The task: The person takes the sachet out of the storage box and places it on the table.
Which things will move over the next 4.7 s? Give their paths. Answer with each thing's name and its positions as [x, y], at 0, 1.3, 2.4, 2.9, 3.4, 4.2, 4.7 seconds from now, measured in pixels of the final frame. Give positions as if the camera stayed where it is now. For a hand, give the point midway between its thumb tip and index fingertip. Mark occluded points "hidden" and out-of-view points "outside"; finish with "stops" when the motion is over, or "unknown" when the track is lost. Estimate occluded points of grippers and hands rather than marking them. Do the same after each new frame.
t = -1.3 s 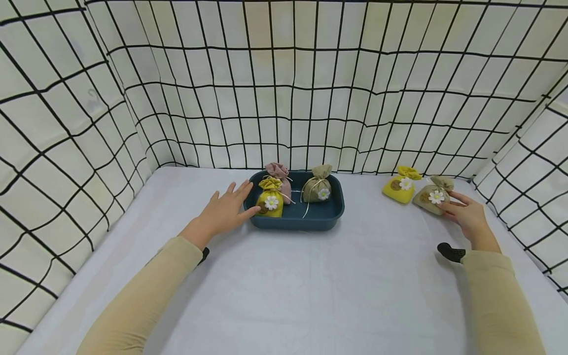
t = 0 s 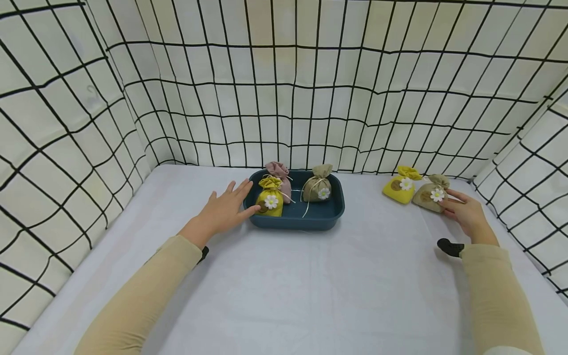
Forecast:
right hand: [427, 194] [430, 195] [429, 179] [409, 172] [387, 172] [345, 189] [326, 193]

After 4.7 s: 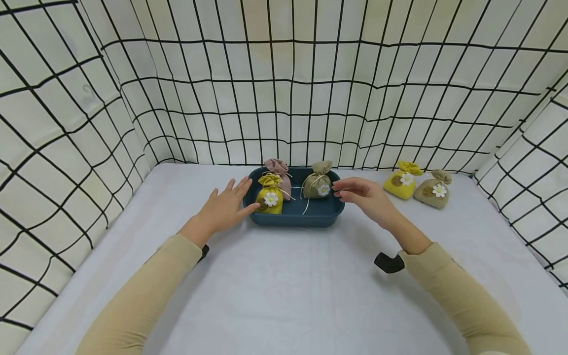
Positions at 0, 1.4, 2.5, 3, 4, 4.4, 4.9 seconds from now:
right hand: [325, 190] [280, 189] [268, 193] [266, 194] [261, 200] stops

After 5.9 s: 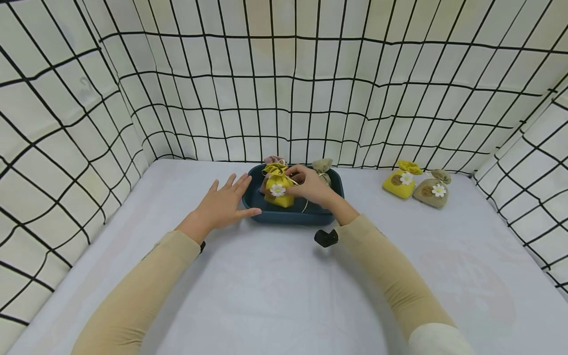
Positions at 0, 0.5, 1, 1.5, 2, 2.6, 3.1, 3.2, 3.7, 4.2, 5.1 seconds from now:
yellow sachet with white flower: [279, 187] [284, 187] [292, 187] [302, 189] [312, 186] [324, 183] [336, 182] [339, 182] [356, 179] [375, 180] [414, 179]
right hand: [273, 183] [279, 183] [287, 181] [298, 184] [310, 181] [323, 178] [334, 177] [337, 176] [354, 173] [373, 174] [414, 175]

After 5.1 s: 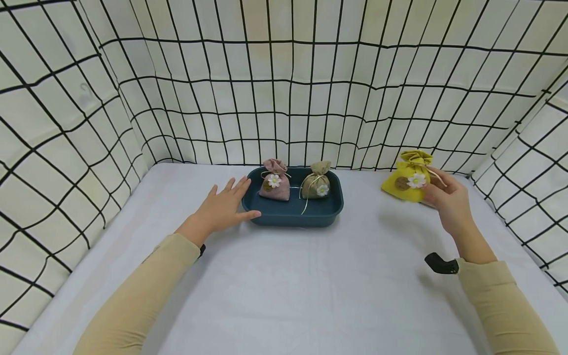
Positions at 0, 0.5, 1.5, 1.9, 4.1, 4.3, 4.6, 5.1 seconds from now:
yellow sachet with white flower: [411, 179] [428, 179] [461, 183] [466, 185] hidden hidden hidden [468, 204]
right hand: [411, 176] [427, 175] [460, 179] [465, 183] unknown

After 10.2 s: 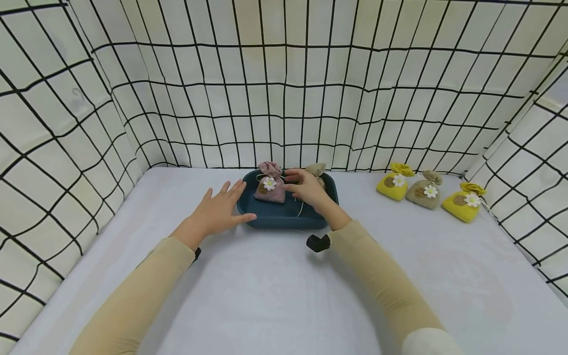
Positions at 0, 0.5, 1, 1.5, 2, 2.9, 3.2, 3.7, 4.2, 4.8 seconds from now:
pink sachet with white flower: [271, 185] [271, 185] [271, 185] [270, 185] [270, 185] [270, 185] [271, 185] [271, 183] [281, 182] [284, 183]

